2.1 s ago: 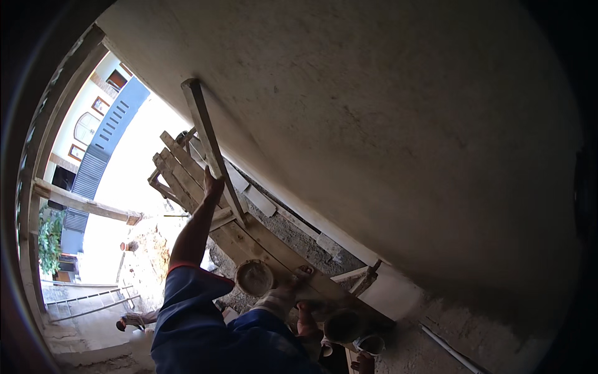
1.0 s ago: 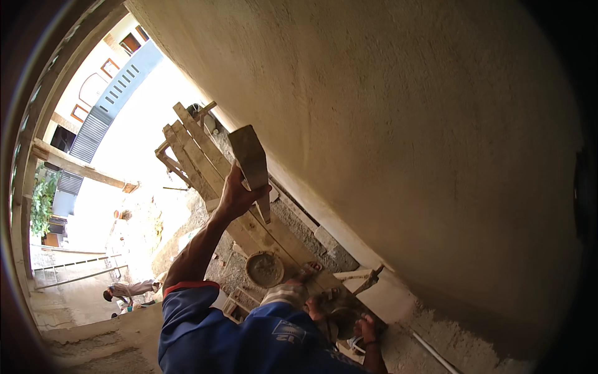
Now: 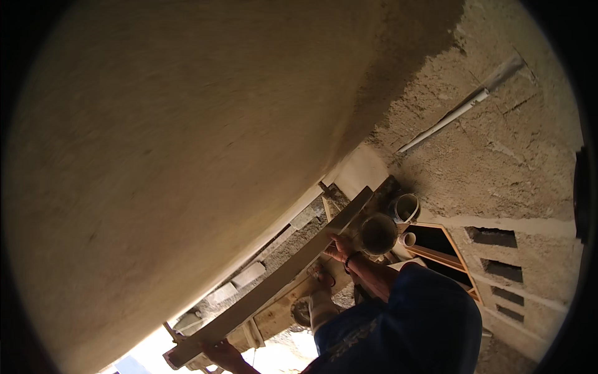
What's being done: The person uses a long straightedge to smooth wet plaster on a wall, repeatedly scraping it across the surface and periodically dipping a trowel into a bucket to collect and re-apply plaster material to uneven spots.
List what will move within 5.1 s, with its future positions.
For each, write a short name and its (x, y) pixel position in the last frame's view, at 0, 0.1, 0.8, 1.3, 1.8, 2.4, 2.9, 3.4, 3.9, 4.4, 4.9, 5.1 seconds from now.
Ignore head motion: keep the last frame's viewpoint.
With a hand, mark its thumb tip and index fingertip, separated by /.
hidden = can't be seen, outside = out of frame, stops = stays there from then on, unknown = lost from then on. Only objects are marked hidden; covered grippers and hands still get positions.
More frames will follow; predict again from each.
long metal straightedge: (285, 273) (292, 258) (298, 203) (299, 186) (296, 172) (295, 160) (285, 156) (255, 141) (194, 131) (296, 237) (337, 278) (345, 281)
left hand: (200, 346)/(199, 337) (212, 321)/(213, 315) (237, 254)/(240, 249) (219, 257)/(222, 249) (187, 271)/(192, 259) (170, 277)/(173, 265) (151, 289)/(156, 275) (120, 303)/(130, 294) (94, 328)/(98, 322) (122, 337)/(126, 327) (141, 362)/(139, 346) outside/(197, 357)
right hand: (330, 234)/(327, 235) (336, 222)/(333, 224) (325, 178)/(323, 180) (333, 162)/(331, 165) (343, 139)/(337, 142) (355, 112)/(346, 119) (357, 104)/(348, 120) (333, 88)/(326, 105) (218, 132)/(238, 134) (350, 241)/(343, 232) (359, 263)/(349, 260) (358, 258)/(350, 257)

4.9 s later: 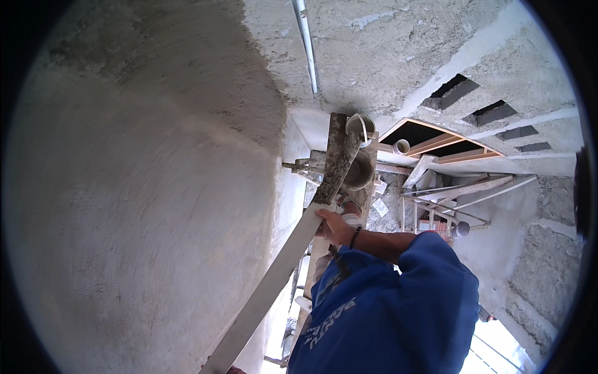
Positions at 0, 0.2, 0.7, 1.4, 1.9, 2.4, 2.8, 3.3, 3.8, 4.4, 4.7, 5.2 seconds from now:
long metal straightedge: (302, 236) (310, 235) (307, 214) (244, 208) (214, 195) (177, 184) (153, 183) (130, 187) (95, 184) (59, 210) (54, 227) (161, 227)
left hand: outside/(208, 370) (226, 348)/(210, 343) (301, 226)/(286, 221) (209, 333)/(210, 324) (196, 319)/(196, 309) (171, 343)/(169, 332) (155, 360)/(153, 348) (149, 369)/(147, 356) outside/(149, 369) outside outside outside
right hand: (318, 211)/(310, 214) (332, 204)/(326, 208) (342, 185)/(337, 187) (264, 162)/(261, 166) (231, 137)/(234, 139) (201, 111)/(202, 116) (176, 102)/(180, 111) (154, 95)/(165, 99) (97, 99)/(115, 99) (28, 163)/(56, 137) (17, 232)/(40, 187) (151, 218)/(175, 196)

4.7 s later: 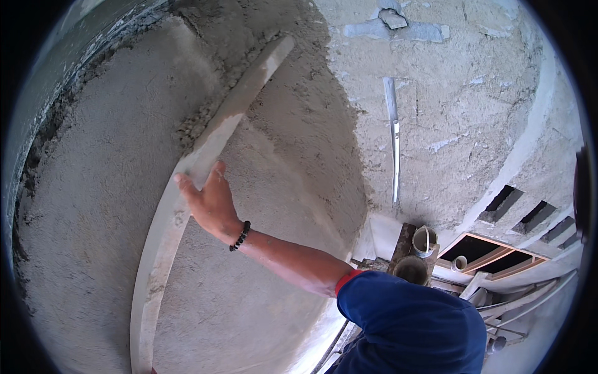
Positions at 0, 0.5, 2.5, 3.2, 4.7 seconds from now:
long metal straightedge: (176, 201) (266, 254) (351, 294) (276, 230) (226, 184)
left hand: (140, 372)/(140, 369) outside (321, 309)/(289, 282) (187, 356)/(187, 347) (133, 355)/(136, 348)
right hand: (180, 176)/(210, 171) (290, 238)/(302, 235) (401, 276)/(394, 277) (312, 188)/(313, 190) (280, 121)/(287, 121)

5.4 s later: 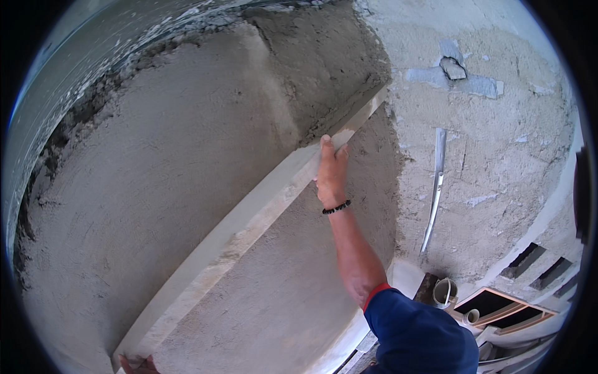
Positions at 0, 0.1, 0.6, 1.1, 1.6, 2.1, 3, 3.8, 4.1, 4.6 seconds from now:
long metal straightedge: (250, 215) (232, 217) (211, 205) (170, 201) (227, 273) (351, 341) (384, 338) (388, 345) (392, 343) (405, 334)
left hand: (124, 361)/(131, 352) (109, 362)/(113, 353) (97, 362)/(104, 357) (91, 369)/(85, 364) outside outside (415, 341)/(398, 319) (417, 350)/(381, 334) (426, 344)/(402, 318) (451, 328)/(433, 288)
right hand: (326, 137)/(333, 142) (307, 137)/(315, 146) (268, 135)/(294, 146) (193, 158)/(240, 164) (267, 265)/(283, 253) (391, 317)/(388, 317) (402, 336)/(405, 337) (397, 347)/(403, 341) (406, 339)/(407, 338) (419, 339)/(423, 323)

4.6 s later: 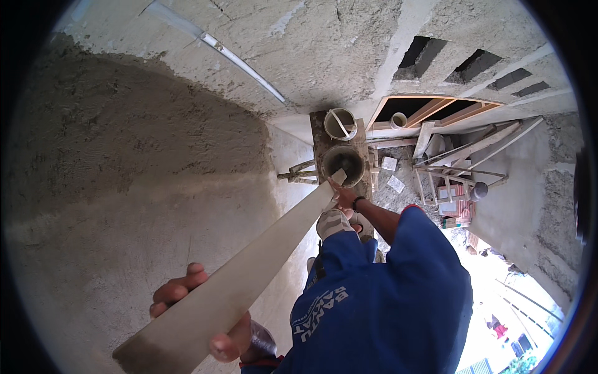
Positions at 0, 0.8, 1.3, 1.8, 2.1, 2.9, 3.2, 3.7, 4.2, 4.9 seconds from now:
long metal straightedge: (283, 240) (222, 307) (156, 252) (135, 240) (107, 239) (49, 288) (48, 287) hidden (45, 301) hidden
left hand: (220, 334)/(152, 295) outside outside (205, 368)/(204, 367) (195, 369)/(195, 373) outside outside outside outside outside
right hand: (337, 196)/(330, 178) (269, 172)/(261, 178) (146, 172)/(150, 163) (112, 157)/(120, 139) (77, 143)/(86, 127) unknown

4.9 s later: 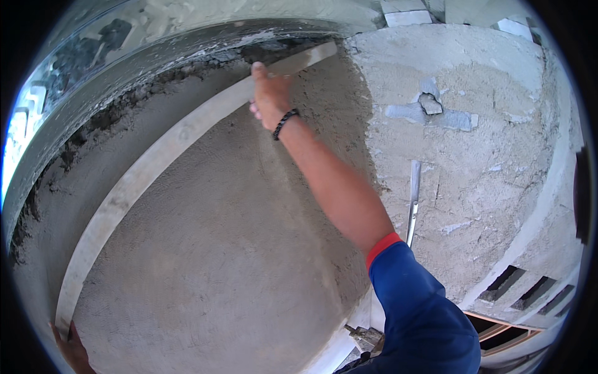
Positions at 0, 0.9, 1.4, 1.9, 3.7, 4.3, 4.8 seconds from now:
long metal straightedge: (173, 142) (227, 255) (316, 337) (348, 363) (379, 336) (393, 311) (412, 307)
trowel with wooden handle: hidden hidden hidden hidden (426, 325) (441, 322) (422, 344)
left hand: (65, 322)/(52, 319) outside outside outside/(153, 373) (301, 326)/(303, 321) (363, 313)/(350, 299) (387, 318)/(393, 295)
right hand: (258, 68)/(279, 82) (268, 219)/(285, 217) (359, 308)/(357, 306) (380, 348)/(372, 349) (422, 326)/(425, 329) (445, 333)/(448, 335) (412, 361)/(409, 362)

